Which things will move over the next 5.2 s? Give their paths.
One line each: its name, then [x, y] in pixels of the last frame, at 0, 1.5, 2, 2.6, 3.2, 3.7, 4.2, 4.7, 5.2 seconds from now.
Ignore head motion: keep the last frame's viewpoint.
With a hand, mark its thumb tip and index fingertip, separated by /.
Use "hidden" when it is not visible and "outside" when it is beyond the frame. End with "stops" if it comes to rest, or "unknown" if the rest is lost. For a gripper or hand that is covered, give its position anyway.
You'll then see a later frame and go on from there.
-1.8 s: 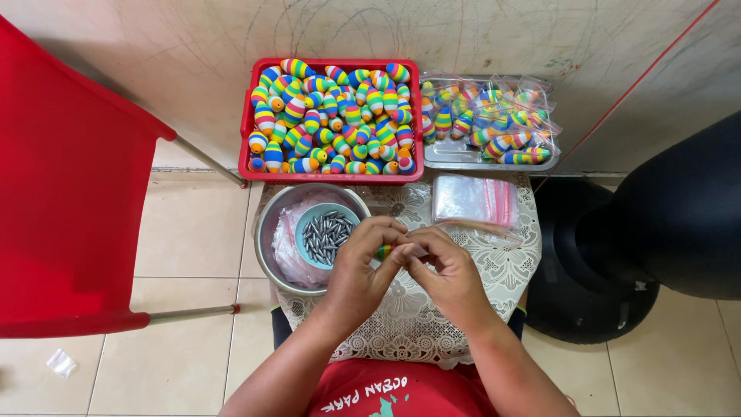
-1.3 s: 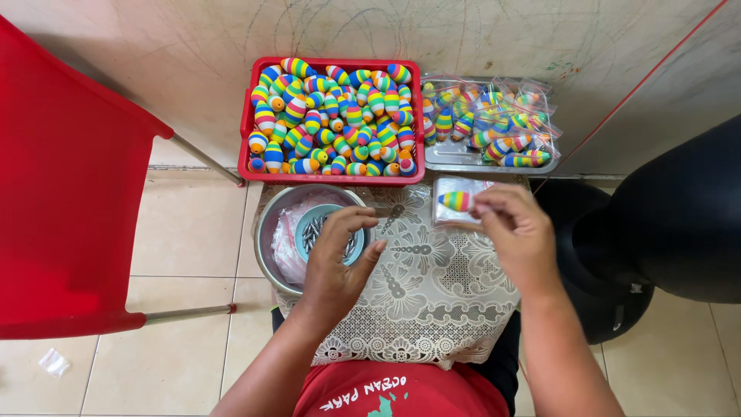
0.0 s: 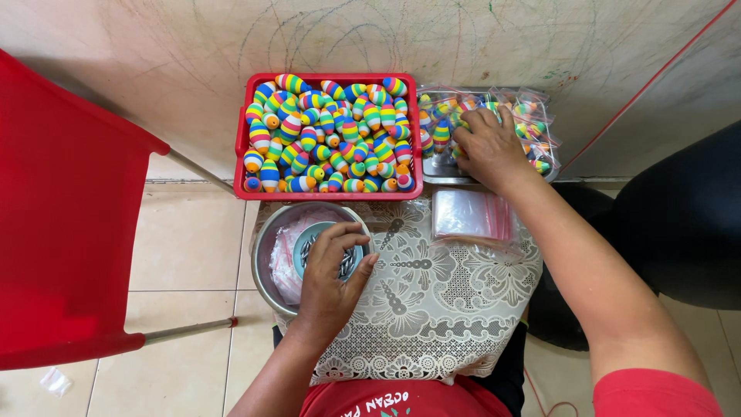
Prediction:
small clear zip bag: hidden hidden hidden hidden hidden hidden [350, 216] [380, 224] [379, 230]
left hand: [375, 255]/[368, 239] [262, 207]/[248, 198] [290, 239]/[282, 230] [282, 255]/[275, 239] [285, 251]/[289, 232] [285, 248]/[278, 245] [331, 229]/[325, 225] [369, 237]/[368, 229] [376, 241]/[373, 215]
right hand: [462, 158]/[461, 141] [443, 287]/[446, 272] [414, 307]/[416, 294] [413, 308]/[414, 298] [414, 308]/[413, 298] [415, 308]/[415, 296] [409, 284]/[410, 265] [406, 217]/[399, 216] [391, 232]/[393, 216]

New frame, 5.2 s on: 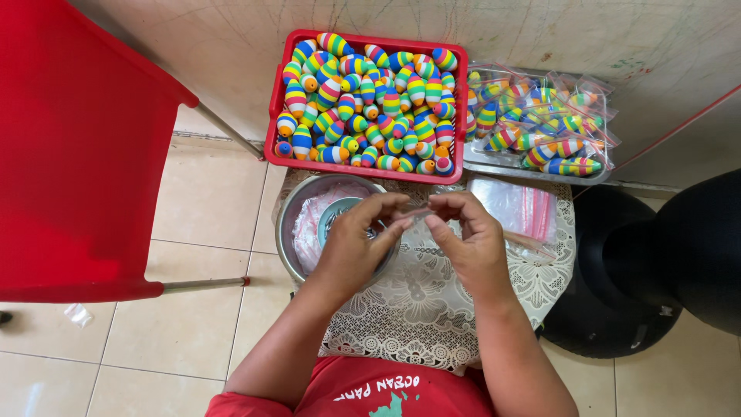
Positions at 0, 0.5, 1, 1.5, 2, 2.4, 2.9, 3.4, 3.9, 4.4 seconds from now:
small clear zip bag: [415, 214] [419, 229] [418, 226] [421, 246] [427, 242] [422, 244] [434, 236] [429, 246] stops
left hand: [410, 225]/[410, 197] [419, 233]/[410, 191] [417, 236]/[406, 194] [441, 271]/[439, 230] [434, 257]/[433, 223] [433, 260]/[433, 226] [414, 238]/[418, 227] [442, 268]/[442, 229] [436, 259]/[438, 221] [438, 263]/[445, 231]
right hand: [427, 218]/[430, 201] [422, 240]/[420, 234] [434, 231]/[428, 240] [441, 232]/[442, 266] [437, 252]/[442, 240] [441, 251]/[428, 239] [461, 240]/[443, 249] [436, 247]/[424, 251] [435, 251]/[436, 245] [426, 256]/[426, 252]

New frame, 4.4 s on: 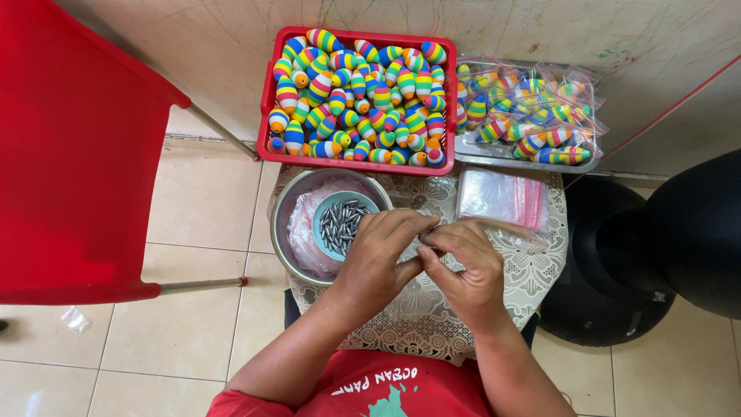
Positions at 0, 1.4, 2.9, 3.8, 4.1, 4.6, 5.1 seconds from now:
small clear zip bag: [421, 239] [418, 241] [392, 228] [362, 225] stops
left hand: [431, 251]/[437, 220] [427, 245]/[433, 221] [409, 235]/[404, 212] [381, 228]/[371, 205] stops
right hand: [419, 244]/[419, 240] [422, 247]/[415, 242] [394, 241]/[390, 233] [414, 204]/[406, 186] [363, 125]/[368, 97] [321, 106]/[322, 83] [326, 94]/[324, 82]

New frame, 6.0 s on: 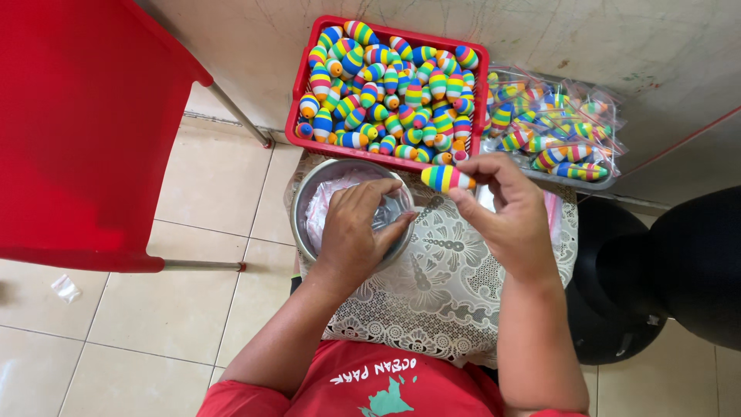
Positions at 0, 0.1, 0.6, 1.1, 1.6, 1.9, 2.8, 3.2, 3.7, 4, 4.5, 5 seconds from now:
small clear zip bag: [394, 207] [403, 212] [417, 237] [443, 240] [438, 232] [435, 231] [442, 238] [444, 243] [438, 237] [436, 236] [436, 243] [437, 246]
rainbow-striped fishing float: [447, 178] [450, 202] [442, 227] [444, 240] [434, 231] [430, 229] [438, 243] [442, 251] [435, 240] [432, 239] [434, 246] [435, 251]
left hand: [413, 217]/[400, 185] [424, 221]/[410, 188] [451, 247]/[442, 210] [464, 254]/[461, 223] [444, 254]/[435, 222] [446, 246]/[438, 227] [439, 229]/[444, 225] [435, 230]/[434, 238] [453, 236]/[451, 230] [448, 237]/[443, 235] [442, 226]/[434, 231] [443, 231]/[439, 234]
right hand: [450, 190]/[459, 168] [454, 214]/[463, 189] [451, 238]/[460, 218] [442, 250]/[457, 234] [468, 240]/[464, 239] [454, 249]/[455, 243] [458, 245]/[460, 245] [465, 246]/[465, 245] [462, 244]/[471, 230] [458, 239]/[454, 239] [462, 238]/[453, 239] [450, 242]/[449, 237]

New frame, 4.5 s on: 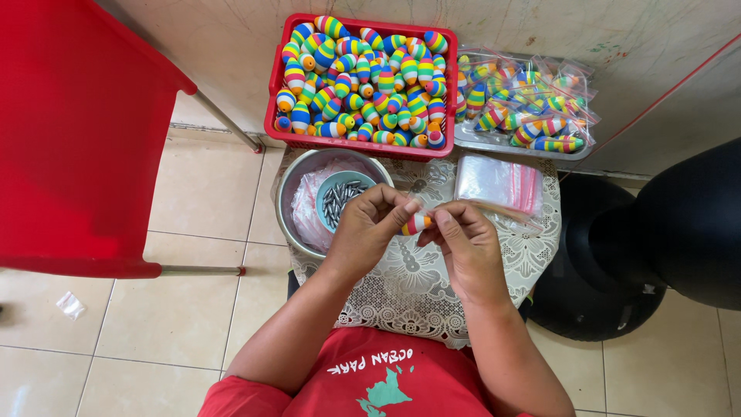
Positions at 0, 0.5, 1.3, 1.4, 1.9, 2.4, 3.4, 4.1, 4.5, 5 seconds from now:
small clear zip bag: [415, 220] [415, 223] [404, 222] [404, 222] [403, 224] [409, 230] [397, 217] [398, 214] [399, 218] [399, 224]
rainbow-striped fishing float: [413, 224] [414, 227] [399, 225] [399, 225] [398, 227] [409, 235] [393, 218] [394, 216] [395, 220] [393, 226]
left hand: [417, 202]/[411, 208] [418, 206]/[416, 211] [424, 213]/[421, 215] [423, 213]/[421, 216] [421, 215]/[420, 219] [422, 214]/[420, 222] [406, 198]/[403, 205] [401, 193]/[401, 200] [403, 200]/[402, 204] [418, 220]/[415, 209]
right hand: [439, 214]/[431, 215] [428, 218]/[427, 214] [424, 220]/[424, 218] [424, 220]/[424, 218] [424, 221]/[423, 223] [421, 221]/[419, 222] [418, 231]/[417, 232] [419, 233]/[417, 237] [431, 226]/[426, 223] [423, 224]/[417, 233]

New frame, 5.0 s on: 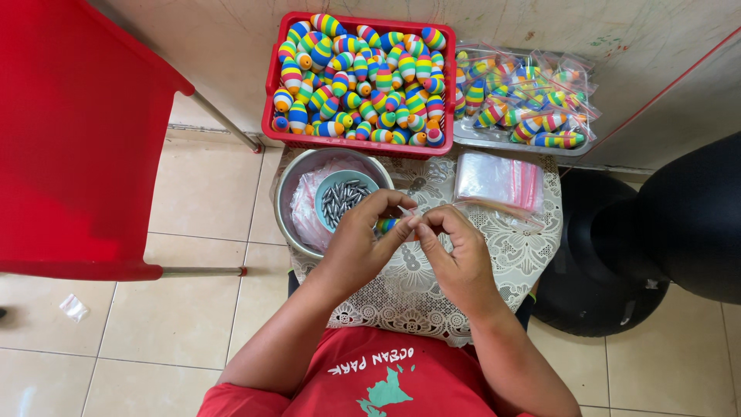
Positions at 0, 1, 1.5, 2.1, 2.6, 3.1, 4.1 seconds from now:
small clear zip bag: [397, 224] [406, 221] [526, 139] [490, 105] [470, 109] [485, 104] [486, 106]
rainbow-striped fishing float: [391, 226] [400, 221] [524, 138] [489, 105] [470, 109] [485, 104] [485, 106]
left hand: [416, 219]/[412, 208] [425, 219]/[422, 217] [374, 199]/[381, 198] [376, 198]/[379, 199] [374, 196]/[377, 198] [373, 197]/[379, 195] [366, 205]/[371, 205]
right hand: [421, 223]/[415, 233] [421, 224]/[421, 227] [544, 146]/[548, 146] [500, 99]/[500, 97] [479, 102]/[478, 101] [457, 123]/[465, 132] [454, 126]/[461, 124]

